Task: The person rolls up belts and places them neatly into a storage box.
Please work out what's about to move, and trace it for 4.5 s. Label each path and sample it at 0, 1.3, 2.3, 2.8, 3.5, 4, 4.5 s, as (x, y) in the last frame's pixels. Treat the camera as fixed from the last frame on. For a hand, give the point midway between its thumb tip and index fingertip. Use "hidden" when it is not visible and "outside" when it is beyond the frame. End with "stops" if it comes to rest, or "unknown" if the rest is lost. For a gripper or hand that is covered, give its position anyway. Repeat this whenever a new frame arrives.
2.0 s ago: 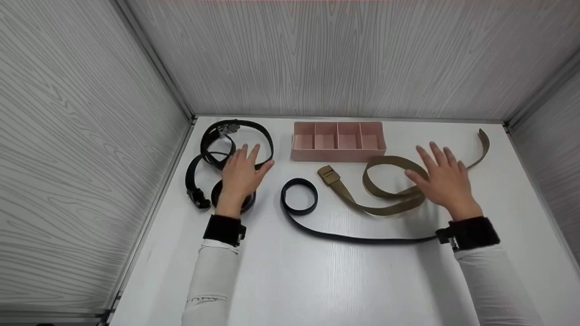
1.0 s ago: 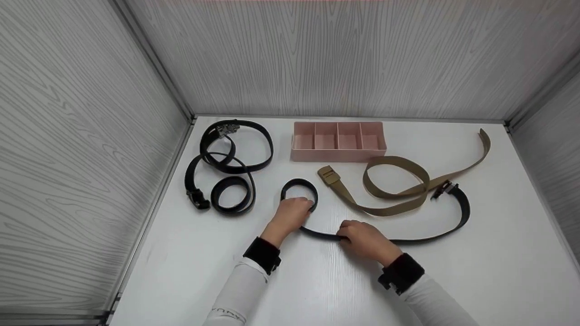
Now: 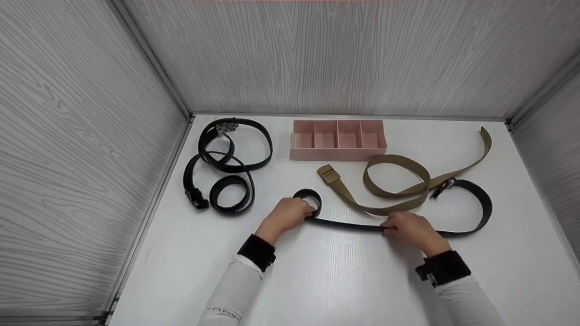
black leather belt: (344, 225) (349, 218) (326, 222) (330, 220) (334, 221) stops
left hand: (306, 211) (310, 214) (313, 218) (317, 217) (321, 214) stops
right hand: (380, 227) (397, 217) (329, 222) (333, 220) (337, 223) (331, 227) (338, 221)

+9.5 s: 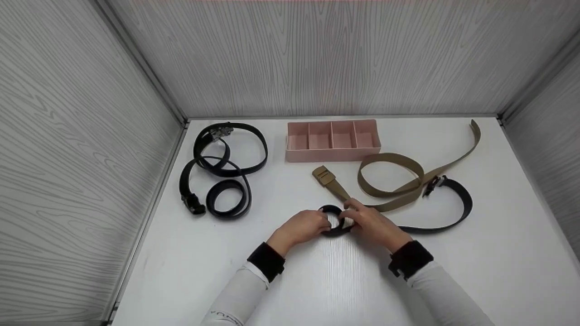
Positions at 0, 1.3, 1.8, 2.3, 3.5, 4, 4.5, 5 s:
right hand: (340, 219) (336, 229) (333, 232) (340, 219) (339, 228) (335, 228) (344, 223) (342, 227)

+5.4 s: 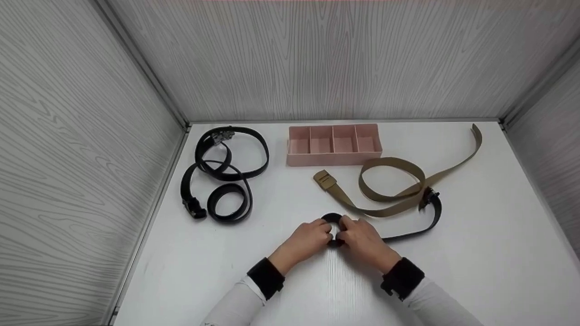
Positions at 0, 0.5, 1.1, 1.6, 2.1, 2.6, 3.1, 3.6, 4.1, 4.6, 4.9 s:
right hand: (337, 234) (339, 233) (336, 229) (340, 232) (338, 231) (341, 234) (341, 236) (337, 241) (384, 222) (414, 219) (413, 215)

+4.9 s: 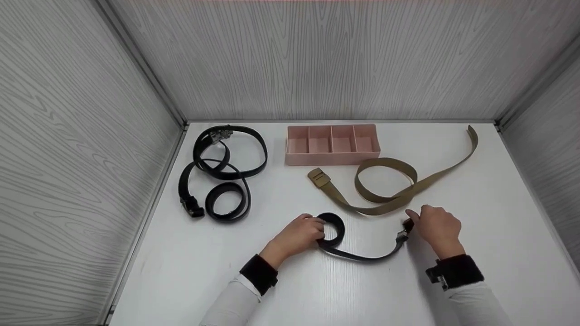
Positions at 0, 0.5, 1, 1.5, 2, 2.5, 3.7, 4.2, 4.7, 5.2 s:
left hand: (314, 237) (315, 235) (317, 239) (317, 234) (318, 230) (324, 230) (326, 236) (323, 239) stops
right hand: (410, 215) (352, 259) (367, 246) (348, 228) (341, 232) stops

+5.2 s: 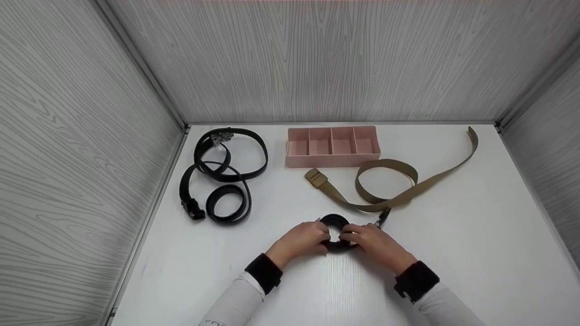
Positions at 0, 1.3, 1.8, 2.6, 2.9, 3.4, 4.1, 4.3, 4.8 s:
black leather belt: (336, 234) (337, 234) (337, 234) (336, 234) (336, 235) (337, 234) (340, 222) stops
left hand: (321, 243) (324, 242) (319, 242) (325, 246) (321, 245) (324, 237) (329, 222) (330, 218) (331, 214)
right hand: (342, 236) (340, 241) (341, 237) (340, 236) (340, 236) (344, 233) (349, 219) (347, 214) (348, 207)

